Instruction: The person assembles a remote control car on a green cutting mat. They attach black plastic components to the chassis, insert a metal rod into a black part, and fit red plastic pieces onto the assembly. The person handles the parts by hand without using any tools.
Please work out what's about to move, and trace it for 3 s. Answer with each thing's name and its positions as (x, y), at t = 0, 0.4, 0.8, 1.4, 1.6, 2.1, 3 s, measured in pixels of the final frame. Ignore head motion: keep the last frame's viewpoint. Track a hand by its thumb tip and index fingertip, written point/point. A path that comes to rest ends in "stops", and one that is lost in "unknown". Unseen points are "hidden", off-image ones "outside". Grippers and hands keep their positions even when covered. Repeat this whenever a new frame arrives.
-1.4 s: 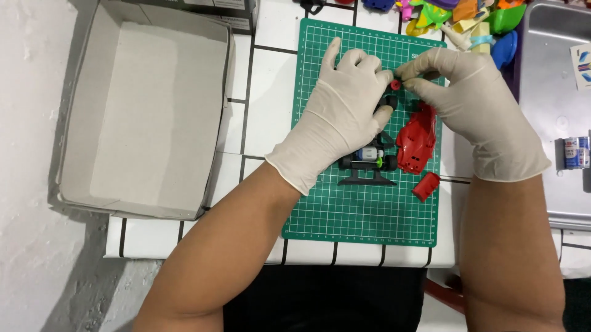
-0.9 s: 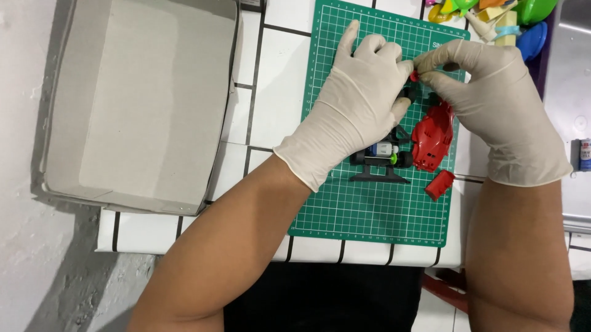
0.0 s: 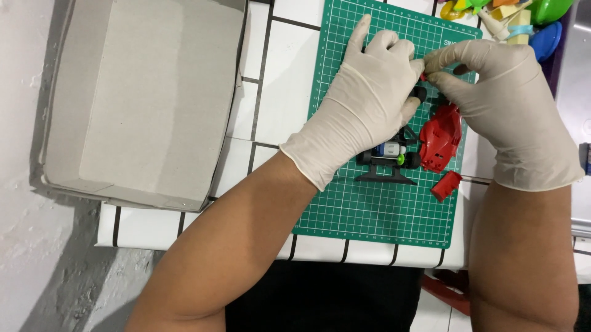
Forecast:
right hand: (434, 73)/(424, 68) (437, 72)/(427, 68) (435, 67)/(428, 73) (431, 66)/(431, 74) (431, 65)/(433, 73) (430, 71)/(438, 74) (441, 77)/(434, 78)

